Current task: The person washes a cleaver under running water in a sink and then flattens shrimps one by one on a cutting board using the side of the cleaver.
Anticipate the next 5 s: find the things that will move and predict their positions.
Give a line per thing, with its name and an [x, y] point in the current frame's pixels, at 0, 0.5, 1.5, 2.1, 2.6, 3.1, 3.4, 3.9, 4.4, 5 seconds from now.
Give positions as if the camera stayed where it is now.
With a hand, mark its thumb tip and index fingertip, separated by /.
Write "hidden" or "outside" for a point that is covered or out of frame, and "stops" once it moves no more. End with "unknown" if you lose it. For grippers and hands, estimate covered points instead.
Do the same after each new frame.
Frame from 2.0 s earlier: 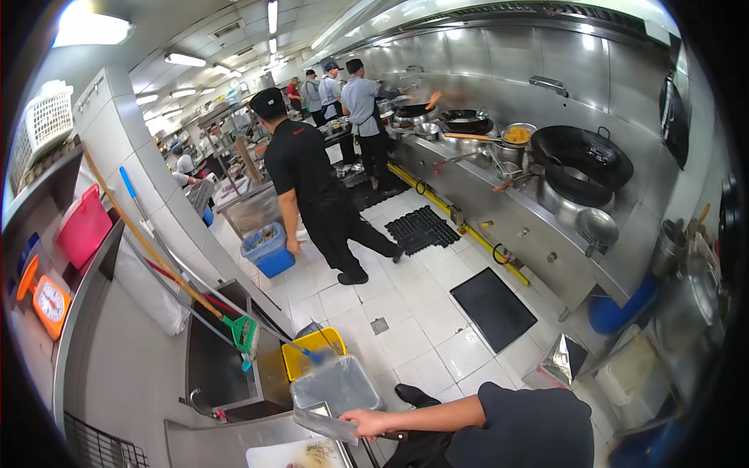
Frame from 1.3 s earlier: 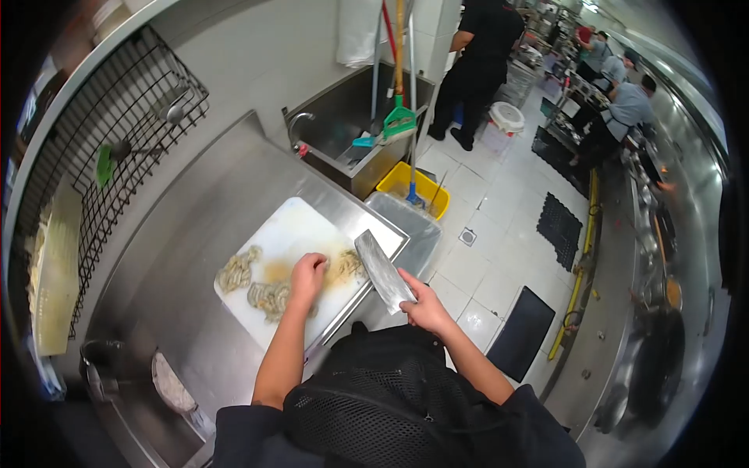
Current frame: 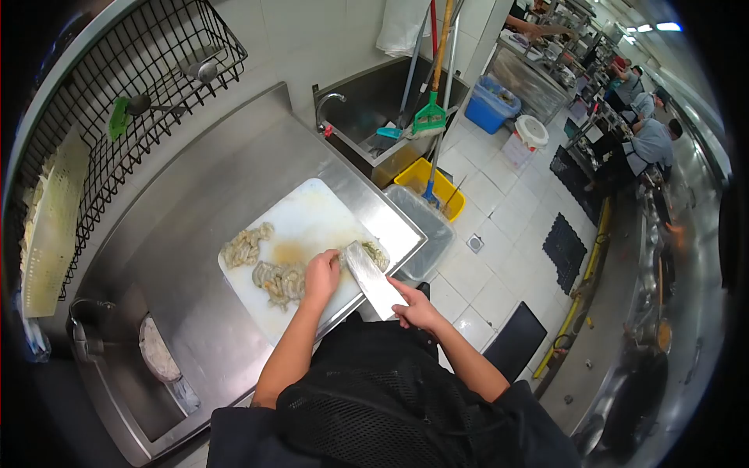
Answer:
steel cleaver: [374, 282] [387, 298] [393, 276] [388, 288] [391, 284] [394, 293] [399, 307] [398, 276] [384, 275] [371, 272]
peeled raw shrimp: [341, 259] [340, 255] [345, 252] [351, 259] [339, 254] [272, 225] stops
peeled raw shrimp: hidden hidden hidden hidden hidden hidden hidden [310, 260] [343, 258] [339, 256]
left hand: [335, 263]/[338, 254] [332, 257]/[337, 249] [342, 256]/[341, 253] [349, 266]/[346, 261] [337, 259]/[334, 254] [291, 246]/[291, 239] [308, 276]/[306, 266] [306, 267]/[308, 264] [342, 263]/[345, 253] [336, 256]/[337, 253]
right hand: [394, 310]/[388, 279] [409, 325]/[403, 295] [410, 311]/[410, 277] [409, 317]/[404, 286] [414, 312]/[407, 282] [413, 321]/[411, 292] [420, 329]/[417, 304] [414, 307]/[417, 279] [402, 302]/[400, 273] [391, 297]/[387, 268]

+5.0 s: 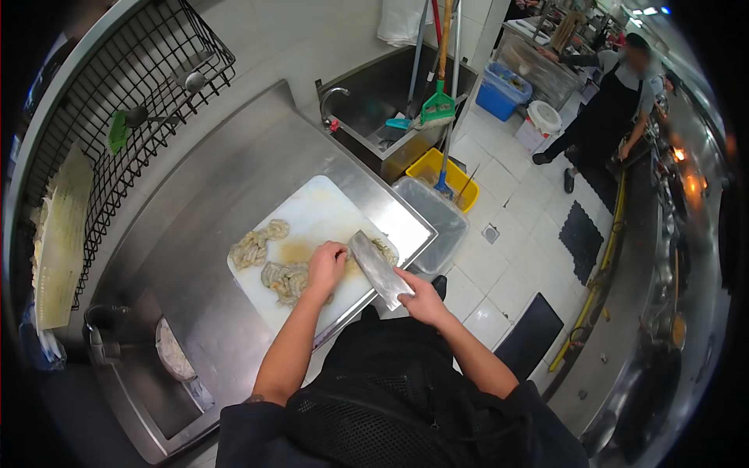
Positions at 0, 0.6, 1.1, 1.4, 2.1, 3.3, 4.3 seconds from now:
steel cleaver: [379, 270] [385, 300] [406, 282] [395, 286] [394, 289] [402, 286] [394, 288]
right hand: [400, 295]/[395, 266] [410, 324]/[401, 294] [425, 313]/[422, 281] [417, 313]/[412, 282] [418, 315]/[412, 284] [425, 316]/[418, 285] [419, 316]/[412, 284]

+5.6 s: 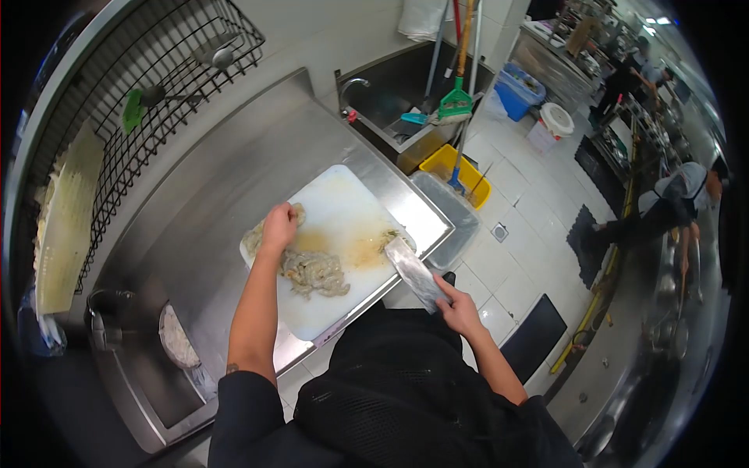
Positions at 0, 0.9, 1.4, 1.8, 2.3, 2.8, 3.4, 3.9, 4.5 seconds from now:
steel cleaver: [415, 275] [407, 264] [400, 257] [396, 252] [402, 279] [419, 277] [417, 274] [420, 278] [414, 279]
peeled raw shrimp: hidden [364, 248] [368, 242] [367, 246] [368, 248] [368, 248] [373, 241] [357, 243] [319, 212]
left hand: [291, 216]/[291, 214] [358, 245]/[355, 243] [363, 243]/[362, 240] [362, 244]/[363, 241] [360, 248]/[363, 241] [361, 244]/[367, 238] [366, 247]/[368, 242] [350, 243]/[351, 238] [332, 280]/[329, 272]
right hand: [439, 302]/[437, 276] [425, 288]/[427, 260] [423, 280]/[418, 253] [417, 275]/[409, 247] [421, 303]/[417, 275] [439, 305]/[435, 276] [434, 302]/[434, 273] [437, 308]/[438, 279] [432, 305]/[431, 278]

